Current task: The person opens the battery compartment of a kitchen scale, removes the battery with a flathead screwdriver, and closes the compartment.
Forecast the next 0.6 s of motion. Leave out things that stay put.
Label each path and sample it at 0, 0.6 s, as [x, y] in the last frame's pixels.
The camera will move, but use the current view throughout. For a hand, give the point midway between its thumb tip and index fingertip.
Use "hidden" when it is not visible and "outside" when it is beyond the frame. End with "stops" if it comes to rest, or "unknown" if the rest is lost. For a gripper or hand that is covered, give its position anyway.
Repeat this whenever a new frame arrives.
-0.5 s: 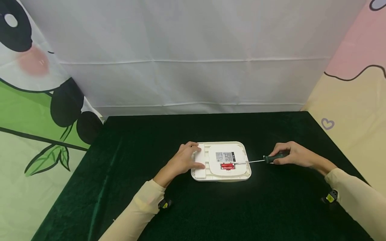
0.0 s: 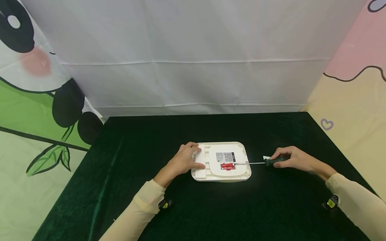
flathead screwdriver with dark green handle: [267, 162] [269, 154]
right hand: [267, 162] [268, 154]

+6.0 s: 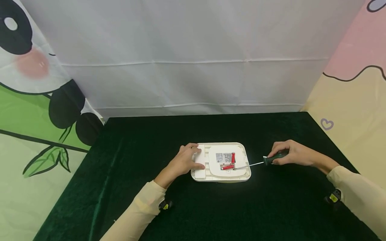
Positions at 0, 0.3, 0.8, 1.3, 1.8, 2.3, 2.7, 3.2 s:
flathead screwdriver with dark green handle: hidden [267, 160] [276, 156] [289, 147] [299, 145] [300, 148] [300, 149] hidden

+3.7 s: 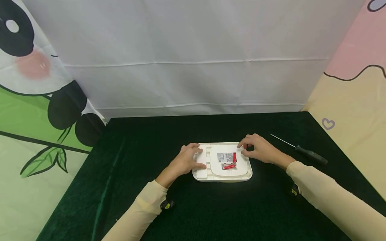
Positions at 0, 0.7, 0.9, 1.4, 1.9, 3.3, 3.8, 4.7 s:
red battery: [235, 157] [232, 154] [231, 155] [226, 159] [230, 157] [274, 144] stops

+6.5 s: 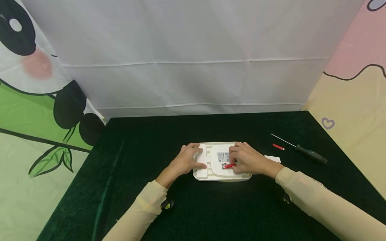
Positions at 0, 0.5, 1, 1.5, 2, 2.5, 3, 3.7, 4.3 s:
red battery: [229, 166] [230, 166] [240, 156] [264, 146] [277, 148] stops
right hand: [226, 167] [227, 166] [238, 158] [263, 149] [274, 150] [275, 150] [275, 150] [271, 159] [269, 157]

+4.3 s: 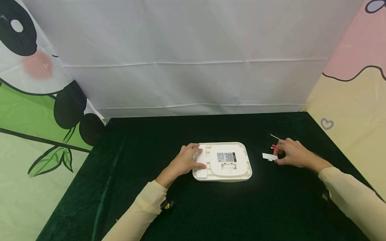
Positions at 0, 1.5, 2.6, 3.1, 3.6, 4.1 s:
white battery cover: [270, 157] [229, 165] [229, 165] [227, 166] hidden hidden
right hand: [268, 158] [229, 167] [226, 165] [225, 153] unknown

